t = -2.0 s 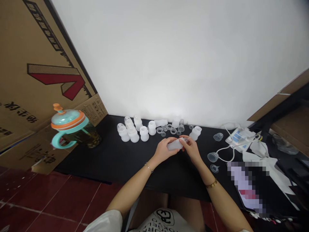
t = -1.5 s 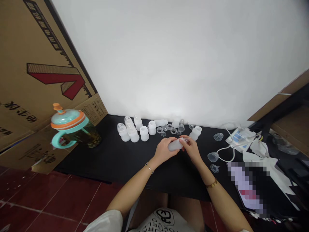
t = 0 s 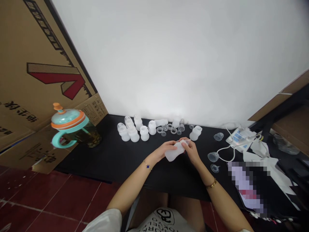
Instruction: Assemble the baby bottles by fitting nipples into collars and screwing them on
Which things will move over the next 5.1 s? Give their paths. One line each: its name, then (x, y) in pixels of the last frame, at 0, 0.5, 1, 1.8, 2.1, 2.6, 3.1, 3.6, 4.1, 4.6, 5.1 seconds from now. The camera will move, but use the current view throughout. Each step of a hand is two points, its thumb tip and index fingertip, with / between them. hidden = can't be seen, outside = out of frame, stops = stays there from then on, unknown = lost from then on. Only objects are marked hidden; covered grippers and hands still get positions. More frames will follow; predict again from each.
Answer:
white baby bottle with collar and nipple: (175, 151) (175, 151) (175, 151) (176, 150) (177, 150) (177, 149) (177, 147) (177, 147) (177, 147) (177, 146) (175, 144)
left hand: (177, 148)/(180, 145) (178, 149)/(179, 145) (180, 152)/(179, 144) (180, 154)/(179, 144) (181, 155)/(179, 144) (182, 155)/(177, 146) (182, 154)/(178, 146) (181, 153)/(178, 146) (181, 153)/(178, 145) (181, 152)/(179, 143) (179, 145)/(175, 138)
right hand: (181, 142)/(179, 142) (180, 142)/(179, 143) (180, 142)/(179, 143) (180, 142)/(179, 143) (180, 143)/(179, 143) (180, 143)/(179, 143) (180, 142)/(180, 142) (180, 141)/(179, 142) (180, 141)/(179, 142) (180, 140)/(180, 139) (180, 140)/(178, 136)

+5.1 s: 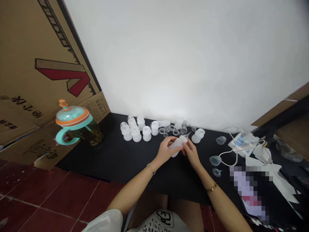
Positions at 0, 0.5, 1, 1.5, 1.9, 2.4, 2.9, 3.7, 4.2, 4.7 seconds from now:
white baby bottle with collar and nipple: (178, 146) (175, 141) (176, 141) (177, 140) (175, 140) (176, 141) (176, 141) (174, 140) (172, 141) (171, 142)
left hand: (181, 147)/(178, 140) (176, 139)/(175, 136) (175, 138)/(176, 140) (177, 142)/(175, 137) (178, 144)/(173, 137) (175, 140)/(173, 137) (174, 140)/(173, 137) (178, 145)/(173, 137) (174, 147)/(173, 137) (173, 147)/(172, 138)
right hand: (182, 142)/(180, 138) (176, 146)/(175, 145) (178, 146)/(177, 142) (181, 142)/(179, 139) (180, 143)/(177, 138) (180, 142)/(176, 138) (181, 142)/(176, 138) (177, 145)/(177, 139) (177, 147)/(176, 140) (176, 148)/(175, 141)

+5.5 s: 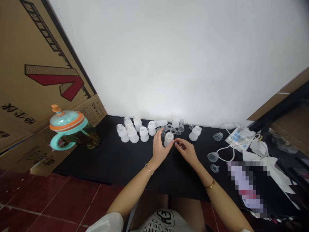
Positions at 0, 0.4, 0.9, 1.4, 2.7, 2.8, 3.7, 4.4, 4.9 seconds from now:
clear dome bottle cap: (212, 157) (212, 157) (212, 157) (188, 143) (182, 144) stops
left hand: (172, 140)/(163, 129) (172, 144)/(172, 143) (175, 146)/(174, 150) (178, 149)/(177, 147) (179, 149)/(180, 143) (180, 150)/(180, 140) (180, 149)/(177, 139) (176, 145)/(175, 142) (177, 147)/(176, 138)
right hand: (177, 144)/(174, 140) (201, 136)/(202, 132) (208, 152)/(213, 149) (189, 141)/(188, 138) (184, 137)/(179, 140) (184, 137)/(180, 140) (184, 139)/(179, 139) (183, 141)/(179, 141) (184, 139)/(177, 138)

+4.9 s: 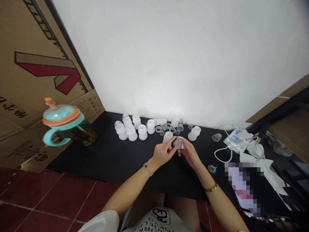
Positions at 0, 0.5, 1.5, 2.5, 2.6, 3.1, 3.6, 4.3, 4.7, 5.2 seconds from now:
clear dome bottle cap: (179, 143) (181, 144) (175, 145) (184, 139) (185, 138) (186, 136) (187, 136) (187, 135) (183, 137) (184, 137)
left hand: (176, 147)/(176, 138) (179, 151)/(180, 145) (181, 151)/(171, 149) (171, 141)/(166, 132) (172, 140)/(166, 133) (173, 142)/(165, 130) (172, 142)/(169, 133) (170, 142)/(169, 133) (171, 142)/(171, 134) (173, 144)/(174, 136)
right hand: (183, 139)/(176, 137) (184, 138)/(176, 140) (179, 144)/(174, 143) (187, 138)/(181, 134) (189, 137)/(181, 135) (189, 137)/(186, 133) (188, 138)/(188, 131) (187, 138)/(189, 131) (183, 140)/(184, 133) (184, 140)/(184, 133)

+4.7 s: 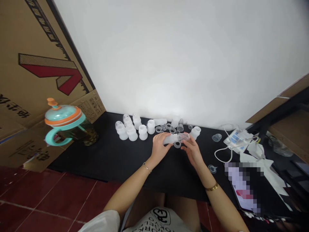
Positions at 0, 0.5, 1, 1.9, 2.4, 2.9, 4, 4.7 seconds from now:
white baby bottle with collar and nipple: (171, 139) (172, 140) (172, 140) (173, 141) (173, 141) (173, 142) (173, 142) (174, 149)
clear dome bottle cap: (183, 137) (184, 137) (183, 137) (184, 137) (184, 137) (183, 138) (183, 138) (177, 137)
left hand: (171, 142)/(171, 134) (173, 144)/(174, 136) (174, 144)/(172, 135) (175, 145)/(173, 135) (175, 145)/(173, 136) (176, 146)/(174, 136) (176, 146)/(174, 136) (178, 149)/(174, 132)
right hand: (183, 140)/(184, 133) (184, 140)/(184, 133) (184, 139)/(184, 133) (183, 140)/(183, 134) (183, 140)/(183, 134) (183, 140)/(183, 134) (183, 140)/(181, 135) (176, 145)/(180, 132)

